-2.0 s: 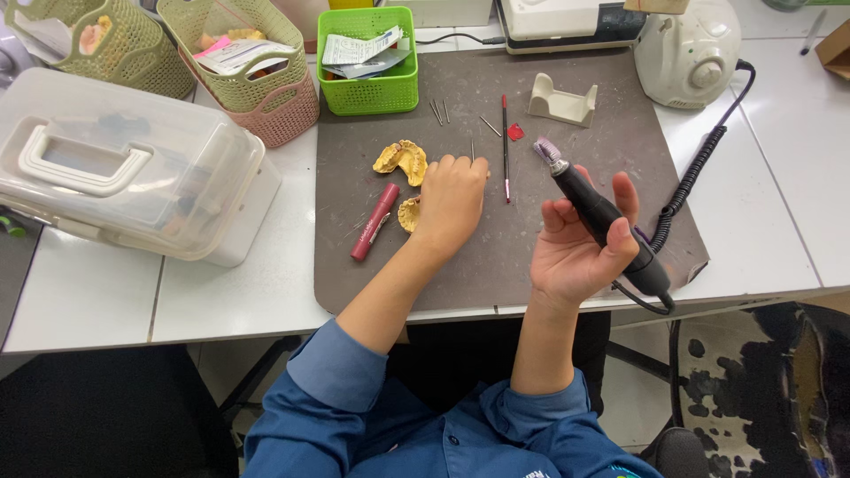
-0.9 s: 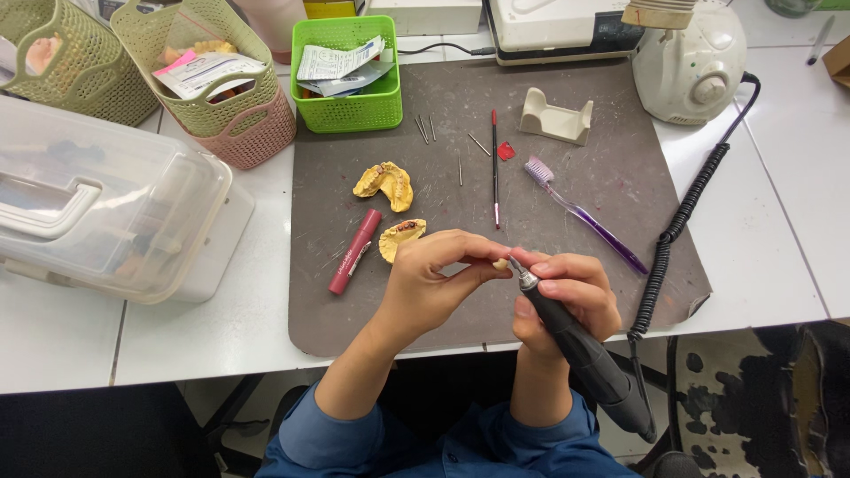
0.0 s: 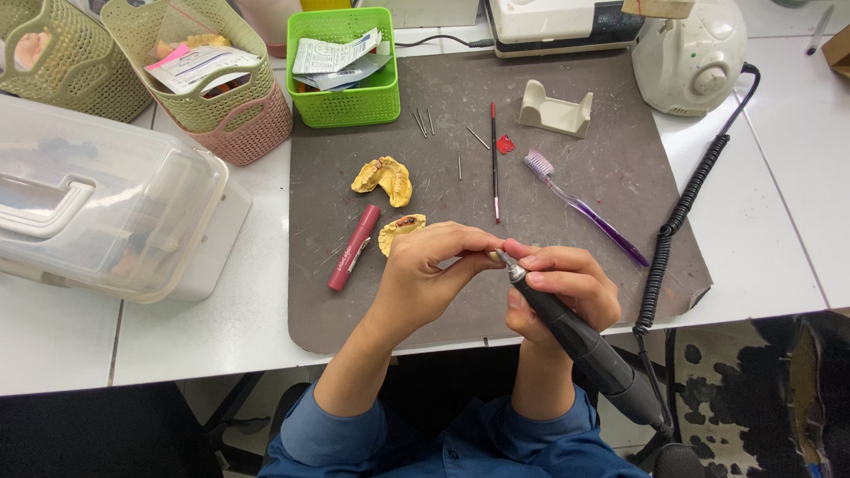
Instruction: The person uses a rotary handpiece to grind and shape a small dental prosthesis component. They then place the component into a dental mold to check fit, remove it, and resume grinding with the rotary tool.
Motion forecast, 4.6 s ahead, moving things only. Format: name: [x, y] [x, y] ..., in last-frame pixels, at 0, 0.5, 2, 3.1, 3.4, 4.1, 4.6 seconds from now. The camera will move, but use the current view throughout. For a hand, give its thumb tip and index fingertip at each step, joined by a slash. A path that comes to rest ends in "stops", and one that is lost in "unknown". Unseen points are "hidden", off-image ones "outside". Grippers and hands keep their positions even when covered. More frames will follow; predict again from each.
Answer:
small beige dental prosthesis: [493, 256] [493, 260] [487, 262] [485, 259] [482, 247] [470, 257] [470, 261]
left hand: [492, 263]/[496, 246] [495, 265]/[493, 249] [488, 265]/[481, 251] [492, 262]/[476, 249] [493, 251]/[484, 237] [477, 263]/[476, 241] [477, 269]/[473, 247]
right hand: [508, 283]/[534, 270] [511, 287]/[542, 273] [498, 296]/[524, 284] [514, 291]/[545, 276] [506, 290]/[537, 277] [503, 288]/[530, 271] [505, 293]/[527, 277]

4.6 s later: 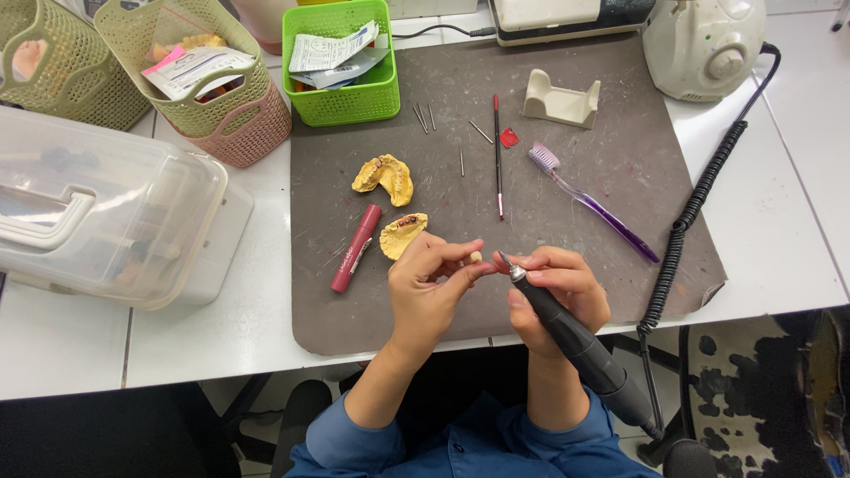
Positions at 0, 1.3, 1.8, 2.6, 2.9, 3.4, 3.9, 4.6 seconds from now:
black rotary handpiece: [579, 345] [564, 362] [564, 369] [571, 375] stops
small beige dental prosthesis: [475, 256] [477, 274] [478, 279] stops
left hand: [483, 264]/[478, 242] [485, 276]/[475, 257] [485, 277]/[476, 261] [485, 282]/[478, 266] [492, 285]/[480, 268] [488, 285]/[477, 266] [492, 285]/[486, 258] [491, 285]/[487, 258]
right hand: [511, 290]/[534, 272] [495, 302]/[515, 291] [495, 303]/[517, 296] [494, 313]/[521, 304] [505, 318]/[529, 302] [496, 313]/[521, 302] stops

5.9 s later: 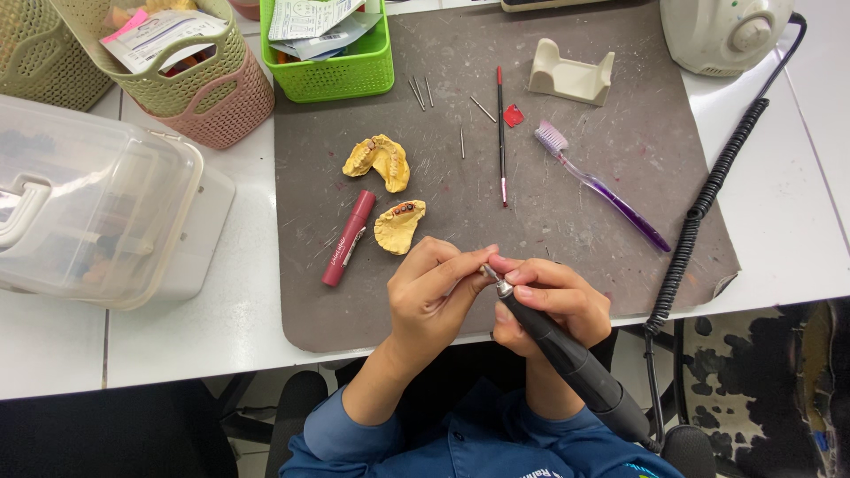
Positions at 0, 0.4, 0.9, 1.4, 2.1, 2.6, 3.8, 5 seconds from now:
black rotary handpiece: [574, 358] [574, 360] [572, 357] [573, 360] [600, 353] [586, 356] [570, 358] [585, 358]
left hand: [494, 272]/[489, 245] [494, 274]/[488, 245] [494, 272]/[489, 244] [493, 274]/[488, 247] [494, 273]/[488, 243] [477, 267]/[469, 242] [487, 270]/[483, 255] [485, 267]/[491, 253]
right hand: [495, 297]/[524, 288] [495, 296]/[523, 287] [500, 288]/[526, 283] [494, 297]/[524, 288] [540, 296]/[572, 278] [516, 301]/[544, 283] [500, 287]/[527, 279] [510, 299]/[536, 285]

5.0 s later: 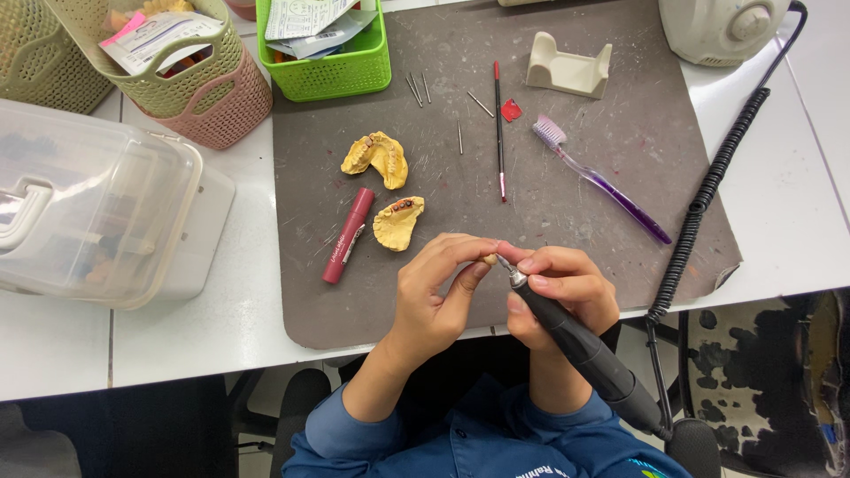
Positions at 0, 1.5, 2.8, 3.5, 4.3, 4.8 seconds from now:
left hand: [485, 263]/[491, 249] [484, 264]/[487, 250] [482, 263]/[490, 250] [484, 263]/[488, 248] [484, 259]/[490, 247] [478, 242]/[490, 229]
right hand: [510, 294]/[537, 280] [500, 284]/[530, 277] [495, 292]/[528, 284] [500, 287]/[532, 279] [495, 288]/[526, 283] [527, 273]/[563, 265]

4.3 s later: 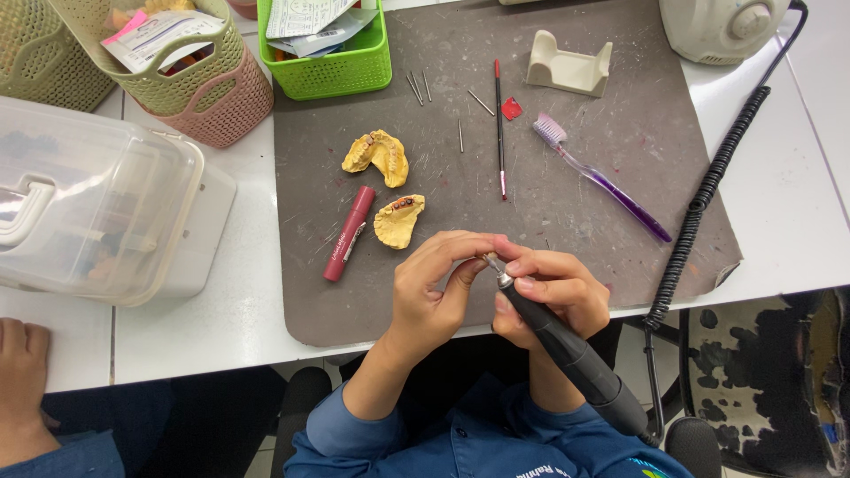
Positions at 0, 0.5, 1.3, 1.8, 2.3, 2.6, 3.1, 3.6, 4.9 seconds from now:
black rotary handpiece: [574, 352] [586, 346] [577, 344] [568, 346] [571, 347] [568, 350] [567, 349] [567, 349] [683, 290]
left hand: [484, 257]/[491, 245] [479, 240]/[490, 227] [487, 249]/[488, 234] [484, 252]/[484, 236] [493, 255]/[477, 245] [489, 256]/[476, 245] [490, 255]/[476, 245] [488, 252]/[474, 244] [473, 219]/[470, 205]
right hand: [496, 287]/[527, 281] [528, 271]/[564, 263] [505, 274]/[532, 264] [496, 277]/[527, 269] [500, 279]/[525, 269] [494, 281]/[519, 273] [498, 274]/[522, 270] [492, 281]/[516, 273] [597, 224]/[599, 221]

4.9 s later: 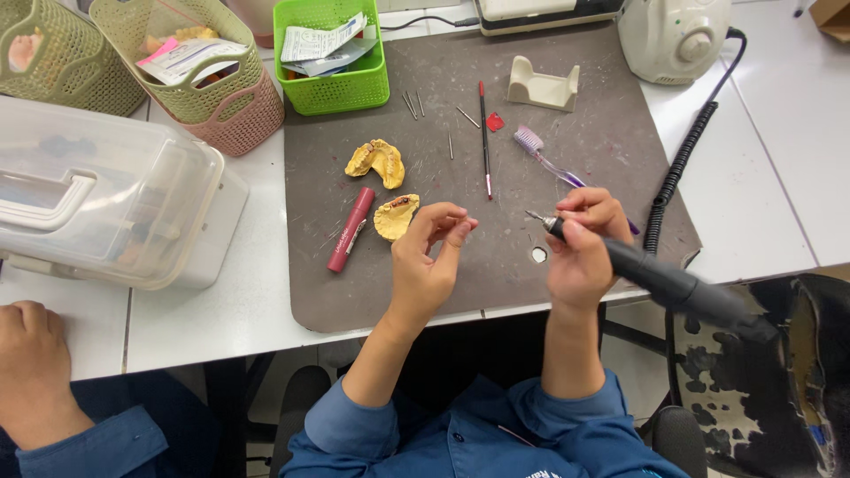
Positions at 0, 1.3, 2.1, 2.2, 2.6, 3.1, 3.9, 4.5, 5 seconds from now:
black rotary handpiece: [651, 275] [537, 68] stops
small beige dental prosthesis: hidden hidden [458, 204] [463, 212] [458, 195] [445, 220] [436, 226] [466, 202] [472, 194]
small yellow dental mold with red marks: [394, 216] [394, 216] [394, 216] [394, 216] [394, 216] [424, 225] [423, 230] [429, 228] [431, 228]
left hand: [464, 225]/[461, 212] [404, 156]/[410, 143] [449, 204]/[448, 157] [451, 214]/[453, 172] [433, 206]/[435, 177] [435, 235]/[415, 232] [434, 239]/[416, 236] stops
right hand: [578, 228]/[579, 225] [689, 8]/[718, 35] [477, 228]/[466, 184] [462, 227]/[454, 194] [471, 205]/[466, 190] [463, 228]/[456, 215] [455, 238]/[451, 227] [469, 210]/[460, 195] [493, 186]/[464, 185]

